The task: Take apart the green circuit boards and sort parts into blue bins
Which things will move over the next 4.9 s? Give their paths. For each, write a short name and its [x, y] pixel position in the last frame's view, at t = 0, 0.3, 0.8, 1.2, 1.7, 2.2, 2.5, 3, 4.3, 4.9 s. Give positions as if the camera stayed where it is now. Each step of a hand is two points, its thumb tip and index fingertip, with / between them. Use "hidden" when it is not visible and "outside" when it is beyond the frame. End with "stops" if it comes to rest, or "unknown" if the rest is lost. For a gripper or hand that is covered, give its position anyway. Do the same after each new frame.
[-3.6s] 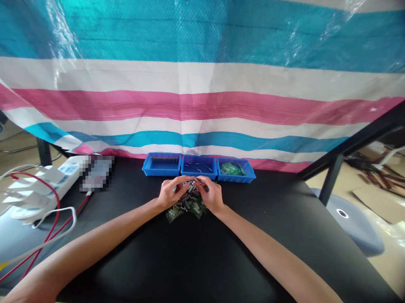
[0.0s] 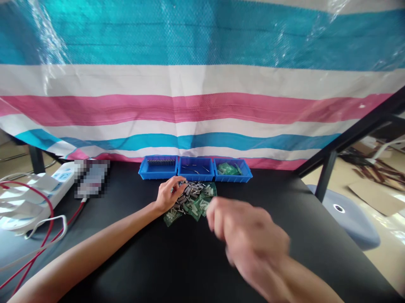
bunch of small black capacitors: [177, 185] [175, 189] [175, 189] [176, 189] [175, 189] [173, 189] [174, 190] [175, 189] hidden [150, 164]
left hand: [184, 186]/[186, 181] [182, 185]/[186, 181] [184, 186]/[184, 184] [185, 187]/[185, 185] [185, 186]/[188, 181] [183, 186]/[185, 180] [184, 186]/[187, 182] [186, 187]/[187, 181] [150, 163]/[149, 161] [149, 163]/[148, 160]
right hand: [222, 216]/[223, 237] [202, 186]/[199, 193] [192, 192]/[190, 186] [190, 192]/[188, 188] [193, 187]/[191, 186] stops

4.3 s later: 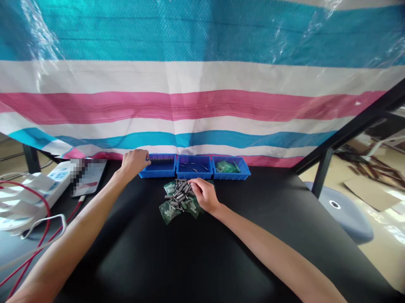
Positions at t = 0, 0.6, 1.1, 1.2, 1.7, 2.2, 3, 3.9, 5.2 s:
left hand: [149, 161]/[147, 159] [148, 162]/[146, 159] [168, 166]/[164, 165] [175, 177]/[172, 177] [180, 186]/[181, 185] [192, 192]/[191, 190] [184, 181]/[184, 181] [184, 182]/[185, 180] [181, 182]/[185, 177]

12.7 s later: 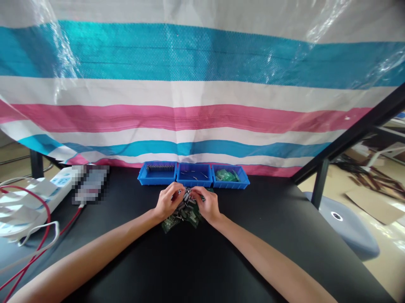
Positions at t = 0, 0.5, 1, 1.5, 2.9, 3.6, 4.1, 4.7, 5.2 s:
right hand: [192, 192]/[190, 191] [192, 192]/[190, 192] [190, 193]/[188, 196] [190, 192]/[191, 202] [190, 194]/[188, 196] [192, 193]/[189, 192] [189, 198]/[186, 198] [191, 198]/[187, 201] [191, 198]/[188, 201]

